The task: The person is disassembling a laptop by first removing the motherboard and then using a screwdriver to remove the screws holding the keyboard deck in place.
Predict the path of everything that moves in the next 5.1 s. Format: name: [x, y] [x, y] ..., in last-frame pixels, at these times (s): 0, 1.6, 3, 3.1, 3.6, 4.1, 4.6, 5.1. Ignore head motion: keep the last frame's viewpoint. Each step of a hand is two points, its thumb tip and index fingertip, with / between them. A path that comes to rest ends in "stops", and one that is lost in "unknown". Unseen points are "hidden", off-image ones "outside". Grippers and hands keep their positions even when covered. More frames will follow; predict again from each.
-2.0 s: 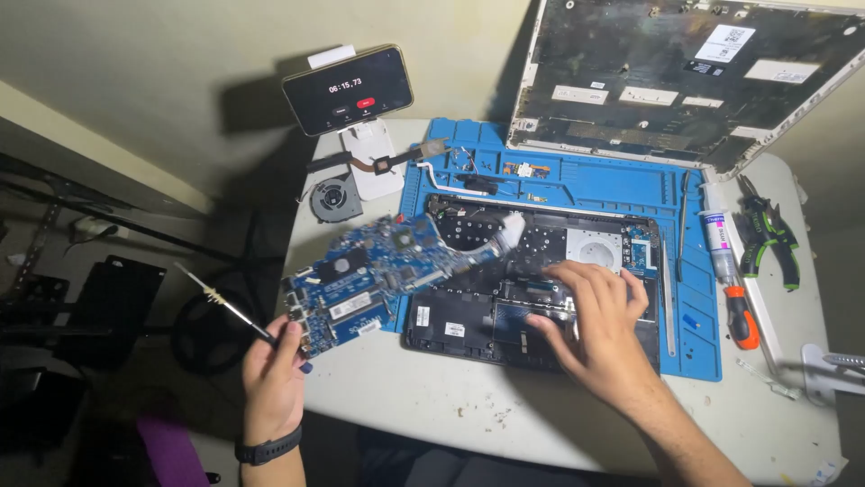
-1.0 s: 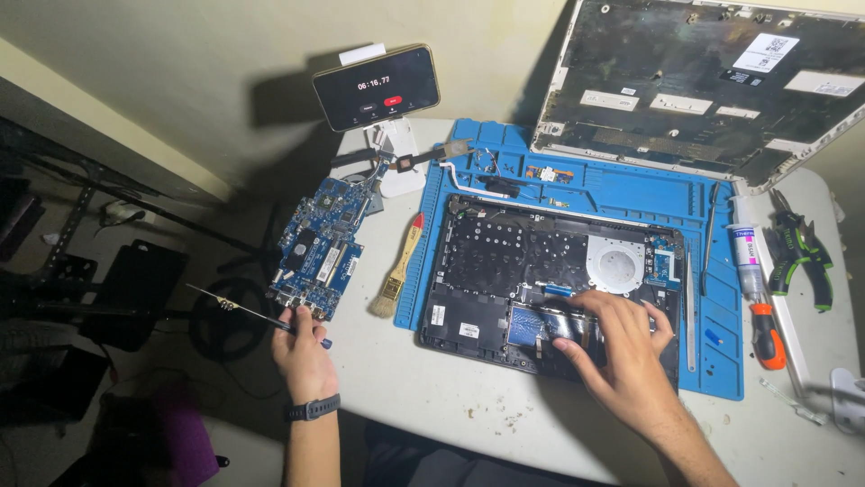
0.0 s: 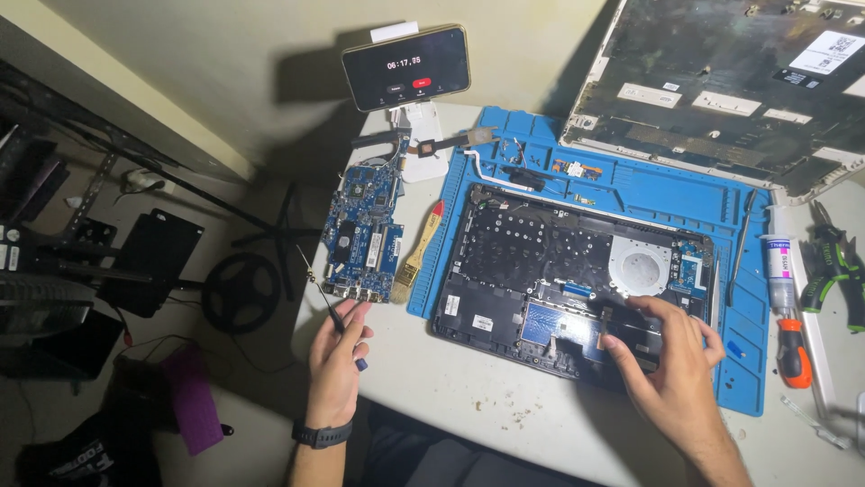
blue laptop motherboard: [365, 233] [381, 227] stops
thin screwdriver with dark blue handle: [330, 306] [534, 259] [762, 193] [764, 194] [780, 220] [791, 218] [818, 225] [815, 238]
left hand: [359, 318]/[357, 300] [499, 281]/[490, 261] [781, 154]/[747, 206] [781, 156]/[746, 208] [820, 190]/[752, 227] [825, 192]/[764, 232] [832, 224]/[812, 244] [839, 255]/[819, 241]

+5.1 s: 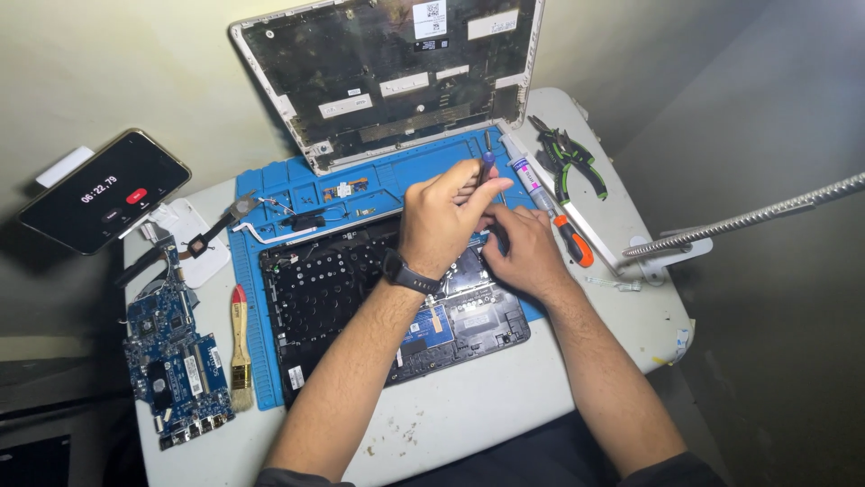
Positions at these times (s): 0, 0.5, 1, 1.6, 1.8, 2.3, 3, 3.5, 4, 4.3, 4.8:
thin screwdriver with dark blue handle: [485, 176] [482, 177] [478, 191] [477, 187] [475, 187] [494, 198] [487, 193] [476, 192] [471, 194] stops
left hand: [505, 181]/[490, 176] [493, 167]/[488, 145] [483, 185]/[496, 152] [486, 189]/[494, 154] [491, 190]/[495, 155] [495, 199]/[515, 170] [498, 196]/[510, 156] [491, 197]/[494, 157] [488, 199]/[490, 157] stops
right hand: [487, 237]/[478, 220] [468, 240]/[476, 210] [468, 239]/[476, 213] [486, 221]/[485, 213] [485, 222]/[484, 216] [492, 221]/[492, 215] [498, 221]/[492, 215] [494, 223]/[491, 217] [491, 229]/[486, 222] stops

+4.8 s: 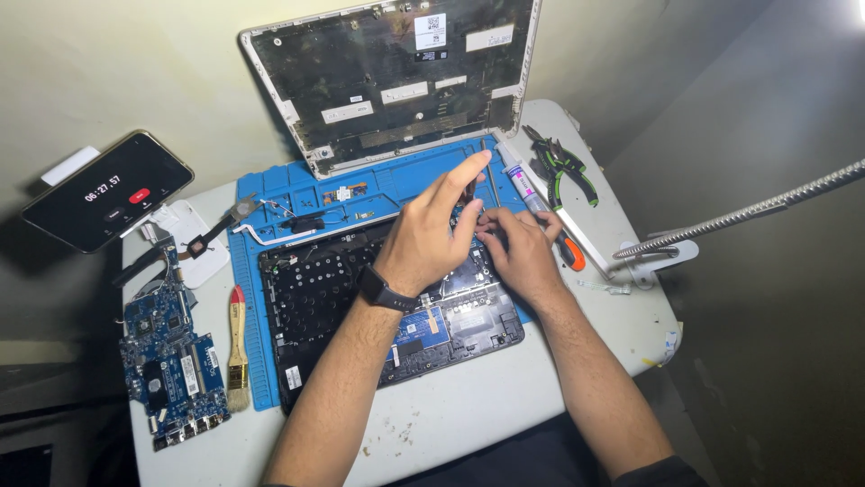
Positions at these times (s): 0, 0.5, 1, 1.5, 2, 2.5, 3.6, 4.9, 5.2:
thin screwdriver with dark blue handle: [468, 193] [473, 195] [482, 196] [477, 193] [367, 221] [359, 241] [365, 244] [389, 251] [372, 229]
left hand: [484, 201]/[491, 152] [492, 200]/[499, 151] [491, 201]/[500, 155] [486, 201]/[488, 155] [343, 206]/[284, 191] [324, 231]/[274, 226] [333, 233]/[287, 226] [373, 244]/[322, 217] [359, 226]/[305, 201]
right hand: [485, 235]/[482, 223] [485, 235]/[485, 221] [486, 236]/[487, 225] [483, 235]/[483, 223] [475, 231]/[469, 230] [440, 253]/[444, 244] [441, 250]/[443, 249] [445, 246]/[439, 246] [495, 223]/[478, 204]

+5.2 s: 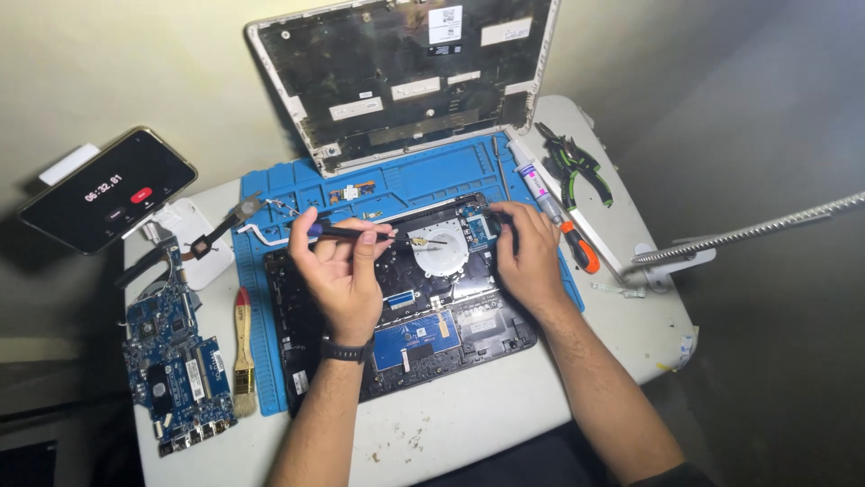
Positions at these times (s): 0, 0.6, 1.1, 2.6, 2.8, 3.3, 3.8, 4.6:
thin screwdriver with dark blue handle: [381, 237] [450, 182] [456, 180] [488, 167] [480, 170] [476, 172] [478, 175] [468, 168]
left hand: [368, 234]/[312, 208] [445, 172]/[429, 130] [453, 171]/[443, 126] [498, 170]/[501, 122] [498, 170]/[491, 119] [483, 168]/[487, 122] [485, 170]/[500, 118] [473, 168]/[483, 115]
right hand: [507, 229]/[489, 209] [496, 235]/[470, 214] [496, 235]/[473, 215] [505, 237]/[487, 216] [504, 234]/[487, 217] [502, 233]/[490, 215] stops

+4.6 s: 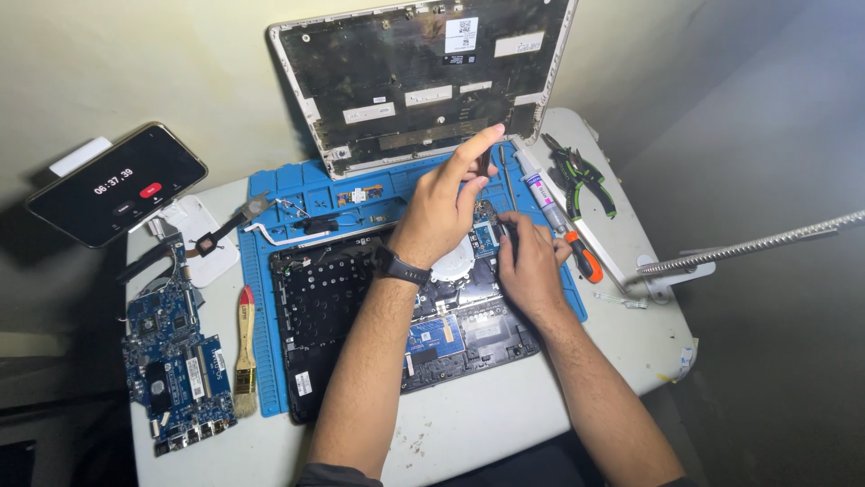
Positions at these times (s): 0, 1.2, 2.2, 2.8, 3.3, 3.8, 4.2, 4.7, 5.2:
thin screwdriver with dark blue handle: [482, 173] [482, 173] [483, 174] [482, 174] [460, 173] [322, 262] [308, 273] [301, 271] [323, 275]
left hand: [487, 173]/[500, 122] [484, 180]/[495, 122] [485, 177]/[496, 122] [487, 178]/[490, 124] [468, 164]/[440, 109] [318, 253]/[241, 231] [292, 262]/[216, 246] [282, 260]/[213, 245] [300, 265]/[236, 235]
right hand: [506, 241]/[502, 219] [504, 238]/[504, 221] [504, 237]/[502, 221] [505, 237]/[495, 223] [508, 235]/[504, 221] [482, 234]/[480, 224] [479, 228]/[479, 223] [483, 223]/[487, 217] [412, 269]/[414, 261]

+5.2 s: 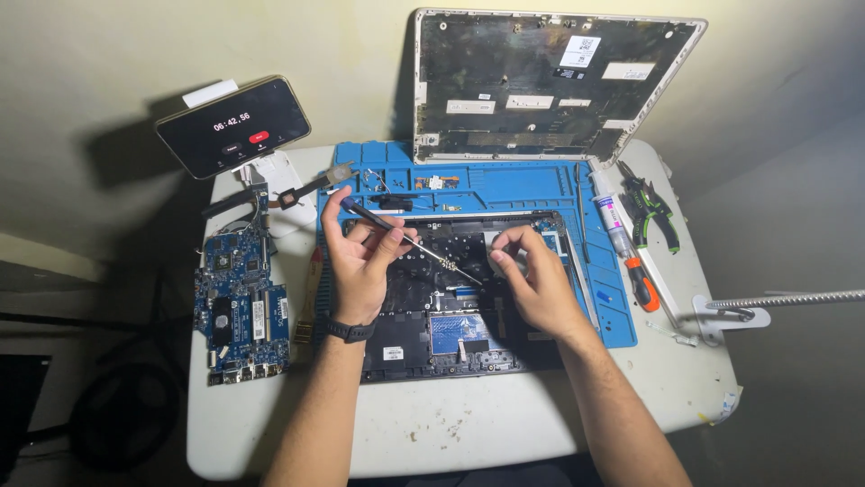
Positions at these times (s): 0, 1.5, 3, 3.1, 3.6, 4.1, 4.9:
thin screwdriver with dark blue handle: [412, 243] [430, 249] [305, 222] [306, 221] [340, 199] stops
left hand: [396, 229]/[342, 190] [421, 244]/[375, 199] [293, 218]/[247, 192] [292, 219]/[246, 192] [332, 198]/[318, 158] [340, 196]/[322, 160] [336, 198]/[312, 162]
right hand: [496, 255]/[498, 248] [473, 273]/[483, 265] [457, 300]/[455, 294] [458, 300]/[456, 294] [460, 297]/[458, 292] [460, 298]/[458, 292] [453, 305]/[453, 292]

